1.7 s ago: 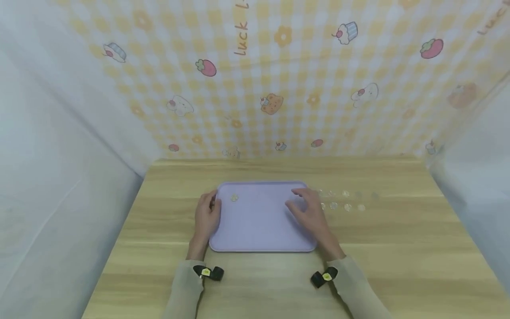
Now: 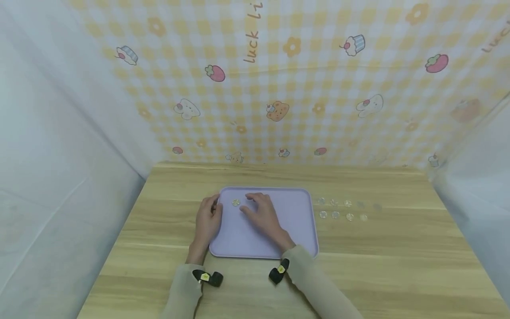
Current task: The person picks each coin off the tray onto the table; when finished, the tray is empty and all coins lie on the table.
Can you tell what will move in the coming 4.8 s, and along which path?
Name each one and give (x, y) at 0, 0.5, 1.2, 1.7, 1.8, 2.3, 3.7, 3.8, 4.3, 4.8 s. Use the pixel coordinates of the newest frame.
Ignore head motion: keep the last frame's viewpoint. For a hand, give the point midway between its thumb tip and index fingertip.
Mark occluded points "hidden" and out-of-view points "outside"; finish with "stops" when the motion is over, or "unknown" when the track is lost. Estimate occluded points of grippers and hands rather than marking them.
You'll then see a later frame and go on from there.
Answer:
small gold coin: (236, 203) (236, 203) (236, 202) (237, 202) (237, 202) (236, 202) (252, 199) (256, 199) (292, 197) hidden
right hand: (240, 203) (234, 202) (231, 202) (232, 203) (233, 203) (231, 203) (247, 200) (252, 200) (289, 198) (312, 202)

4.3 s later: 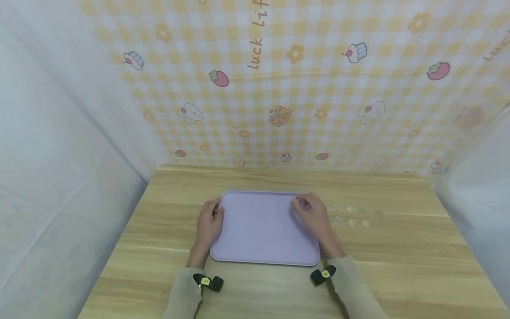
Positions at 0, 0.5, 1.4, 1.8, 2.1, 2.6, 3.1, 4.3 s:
small gold coin: (294, 201) hidden hidden hidden hidden hidden hidden (379, 227)
right hand: (290, 202) (314, 207) (357, 218) (373, 224) (380, 226) stops

